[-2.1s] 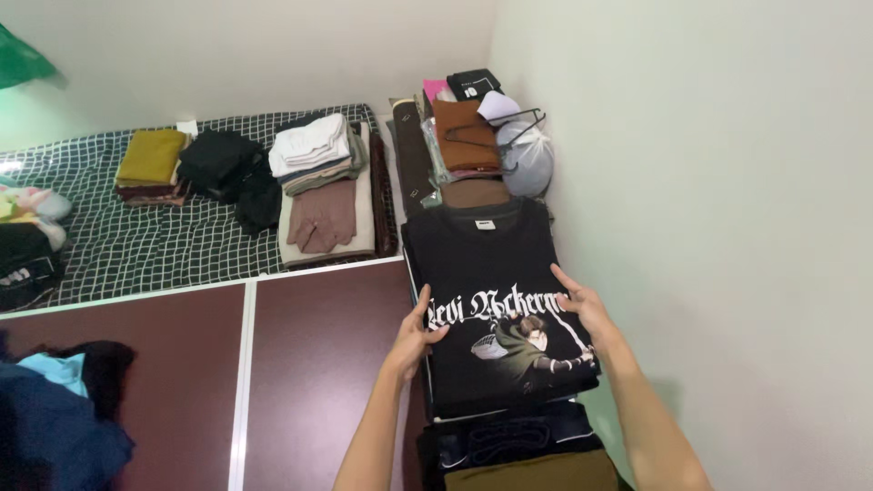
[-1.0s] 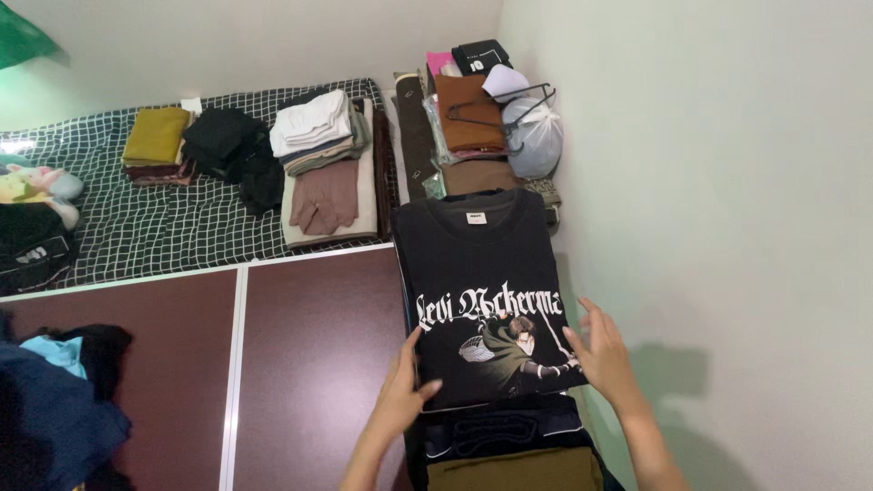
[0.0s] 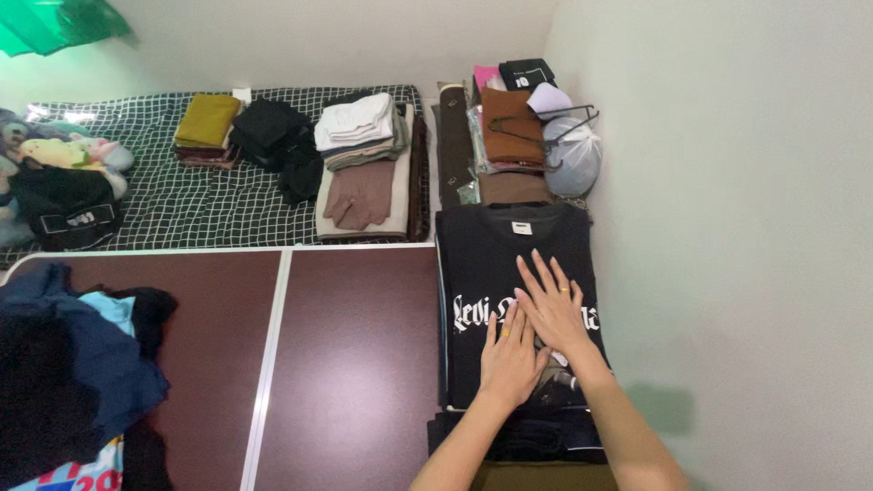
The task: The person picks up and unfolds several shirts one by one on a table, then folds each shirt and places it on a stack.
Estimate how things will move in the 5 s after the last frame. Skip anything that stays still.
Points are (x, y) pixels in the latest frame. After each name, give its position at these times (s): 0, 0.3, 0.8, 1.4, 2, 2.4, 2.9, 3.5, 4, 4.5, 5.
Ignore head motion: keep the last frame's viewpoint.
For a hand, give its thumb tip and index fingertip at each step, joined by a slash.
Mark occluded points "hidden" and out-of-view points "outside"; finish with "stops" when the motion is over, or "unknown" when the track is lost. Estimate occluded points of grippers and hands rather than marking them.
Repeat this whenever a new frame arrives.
black polo shirt with crown logo: (38, 396) (38, 396) (38, 396) (20, 402) (18, 415) (106, 360) (232, 404) (234, 420) (227, 413) (232, 411) (249, 410)
left hand: (550, 348)/(526, 309) (458, 333)/(430, 302) (198, 349)/(164, 318) outside outside outside outside/(169, 470) outside/(209, 457) outside/(211, 456) (192, 488)/(211, 460) (201, 438)/(212, 436)
right hand: (518, 296)/(521, 261) (475, 309)/(481, 273) (256, 342)/(260, 302) (51, 399)/(39, 354) (116, 348)/(105, 332) (257, 338)/(259, 321) (291, 469)/(288, 441) (209, 477)/(205, 468) (216, 470)/(200, 474) (229, 460)/(210, 469) (256, 444)/(252, 442)

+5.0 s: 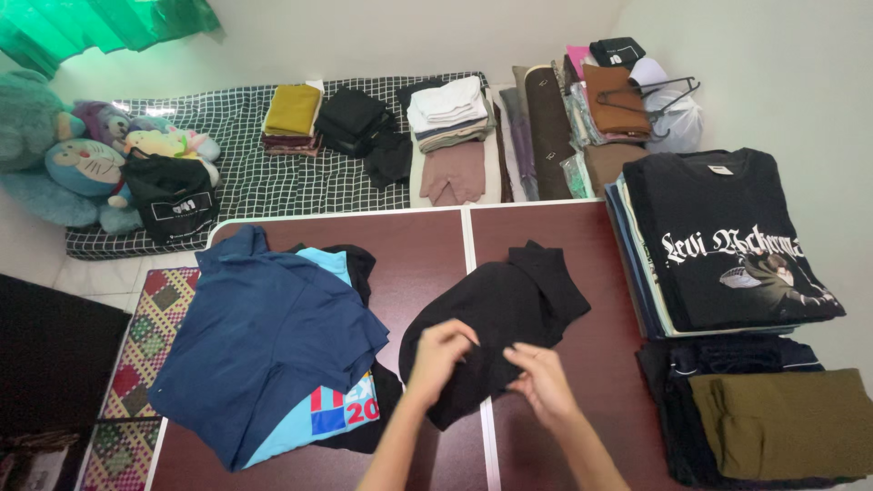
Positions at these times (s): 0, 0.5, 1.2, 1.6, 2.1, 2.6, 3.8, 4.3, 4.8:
black polo shirt with crown logo: (491, 325) (523, 293) (645, 242) (526, 259) (487, 293) (485, 307) (471, 246) (450, 217) (394, 170)
left hand: (466, 345)/(475, 343) (283, 299)/(297, 281) (502, 325)/(509, 310) (293, 230)/(303, 205) (321, 383)/(335, 361) (289, 343)/(305, 312) (239, 206)/(237, 210) (209, 116)/(211, 120) unknown
right hand: (508, 351)/(500, 351) (694, 263)/(702, 249) (765, 169)/(771, 153) (849, 105)/(845, 93) (676, 314)/(684, 296) (701, 305)/(685, 295) (754, 225)/(754, 201) (735, 146)/(729, 125) (764, 201)/(763, 188)

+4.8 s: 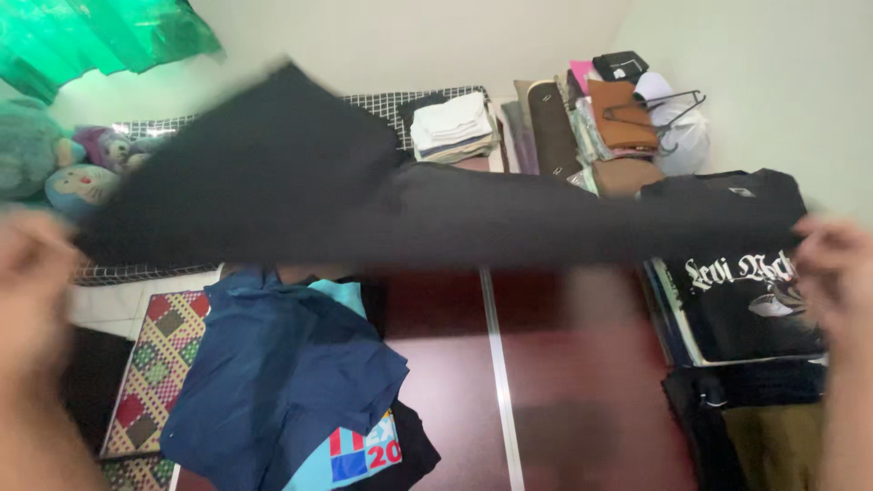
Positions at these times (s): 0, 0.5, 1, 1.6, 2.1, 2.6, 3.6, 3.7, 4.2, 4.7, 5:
black polo shirt with crown logo: (409, 205) (460, 323) (463, 323) (455, 326) (463, 319) (458, 323) (453, 319) (450, 320) (445, 325) (450, 321) (452, 321)
right hand: (800, 246)/(798, 233) (639, 401)/(626, 391) (659, 404)/(647, 353) (595, 364)/(591, 336) (411, 326)/(423, 304) (430, 322)/(433, 317) (559, 384)/(573, 365) (573, 393)/(597, 371) (584, 401)/(611, 370) stops

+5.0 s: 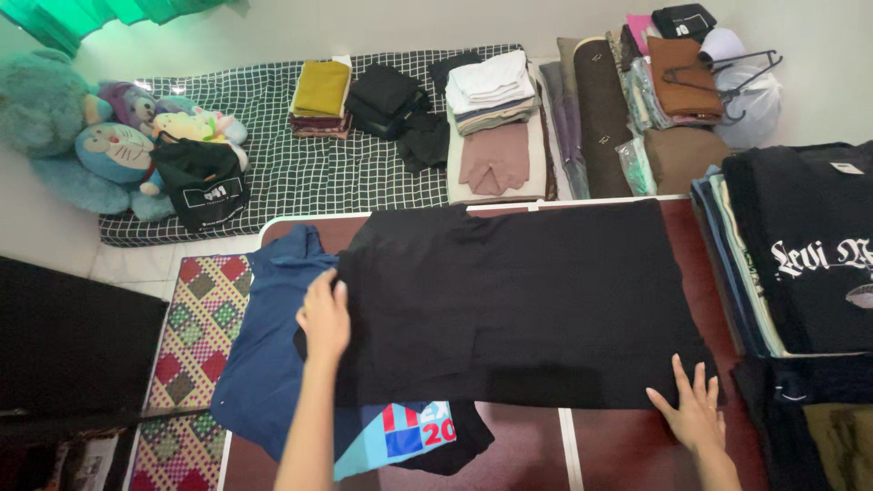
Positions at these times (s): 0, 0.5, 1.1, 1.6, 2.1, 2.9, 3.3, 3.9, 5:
black polo shirt with crown logo: (507, 306) (499, 308) (499, 305) (495, 317) (488, 300) (503, 312) (502, 338) (493, 338) (492, 345)
left hand: (345, 290)/(334, 273) (298, 280)/(321, 260) (339, 260)/(332, 261) (355, 246)/(333, 238) (388, 220)/(359, 214) (335, 259)/(327, 242) (332, 304)/(326, 287) (342, 305)/(329, 286) (343, 348)/(361, 346)
right hand: (644, 390)/(677, 353) (641, 389)/(674, 352) (641, 388)/(673, 352) (650, 306)/(659, 295) (620, 229)/(616, 200) (685, 291)/(682, 278) (688, 334)/(679, 322) (686, 342)/(680, 331) (455, 321)/(448, 316)

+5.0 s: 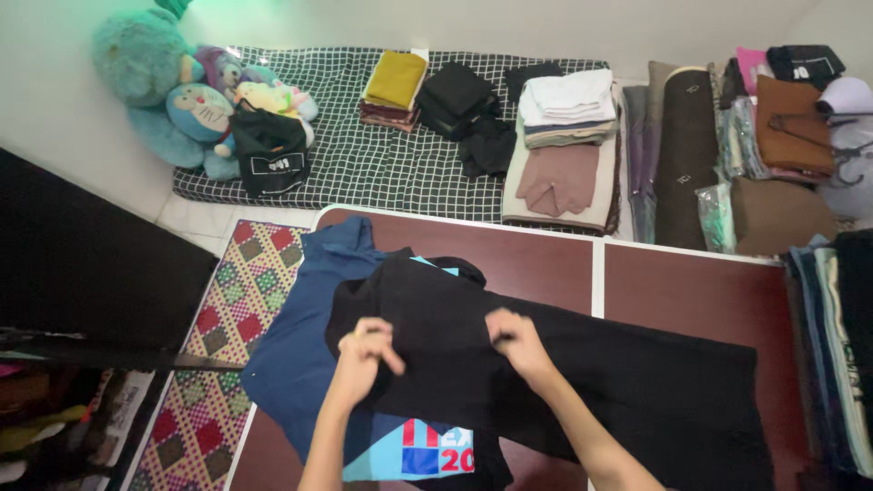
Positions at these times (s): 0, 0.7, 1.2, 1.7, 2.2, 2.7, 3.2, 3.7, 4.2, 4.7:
black polo shirt with crown logo: (532, 382) (534, 377) (525, 366) (511, 372) (527, 374) (595, 389) (513, 349) (494, 359) stops
left hand: (379, 353)/(397, 355) (394, 272)/(388, 254) (399, 274)/(384, 245) (557, 374)/(551, 329) (658, 398)/(644, 333) (715, 369)/(695, 324) (437, 264)/(452, 248) (437, 301)/(457, 273) (428, 267)/(437, 266) (411, 263)/(434, 265)
right hand: (496, 346)/(490, 340) (681, 377)/(698, 355) (716, 387)/(737, 362) (724, 409)/(759, 425) (731, 436)/(740, 394) (847, 471)/(868, 416) (497, 377)/(530, 297) (407, 377)/(425, 308) (394, 417)/(385, 377) (417, 422)/(410, 410)

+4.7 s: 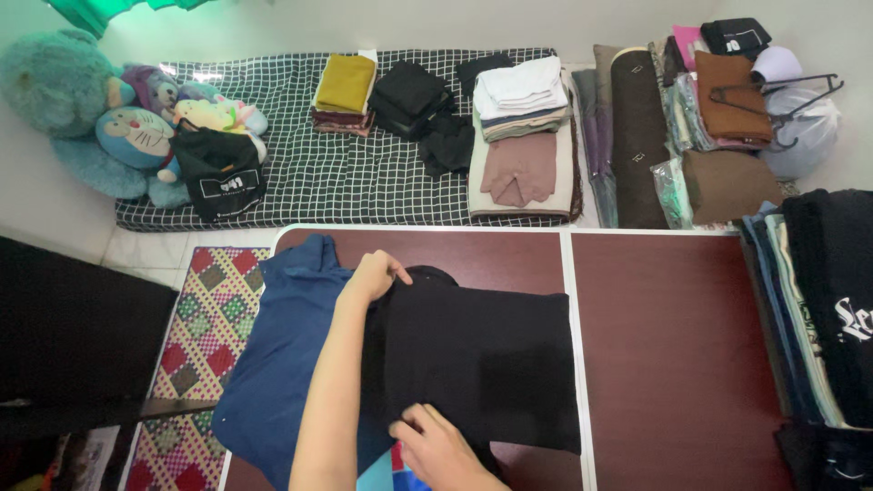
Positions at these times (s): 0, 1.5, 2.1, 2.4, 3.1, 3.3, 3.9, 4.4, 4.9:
black polo shirt with crown logo: (475, 366) (616, 396) (628, 404) (622, 401) stops
left hand: (384, 277)/(408, 276) (531, 377)/(509, 351) (576, 349)/(548, 320) (579, 323)/(570, 286) (564, 328)/(572, 321) (546, 324)/(562, 317) (621, 331)/(610, 295) (555, 349)/(577, 329) (595, 354)/(599, 334)
right hand: (407, 445)/(398, 433) (695, 390)/(710, 377) (652, 365)/(666, 340) (607, 316)/(618, 299) (683, 317)/(664, 307) (687, 317)/(677, 305) (663, 334)/(659, 307) (634, 355)/(630, 337) (628, 364)/(623, 353)

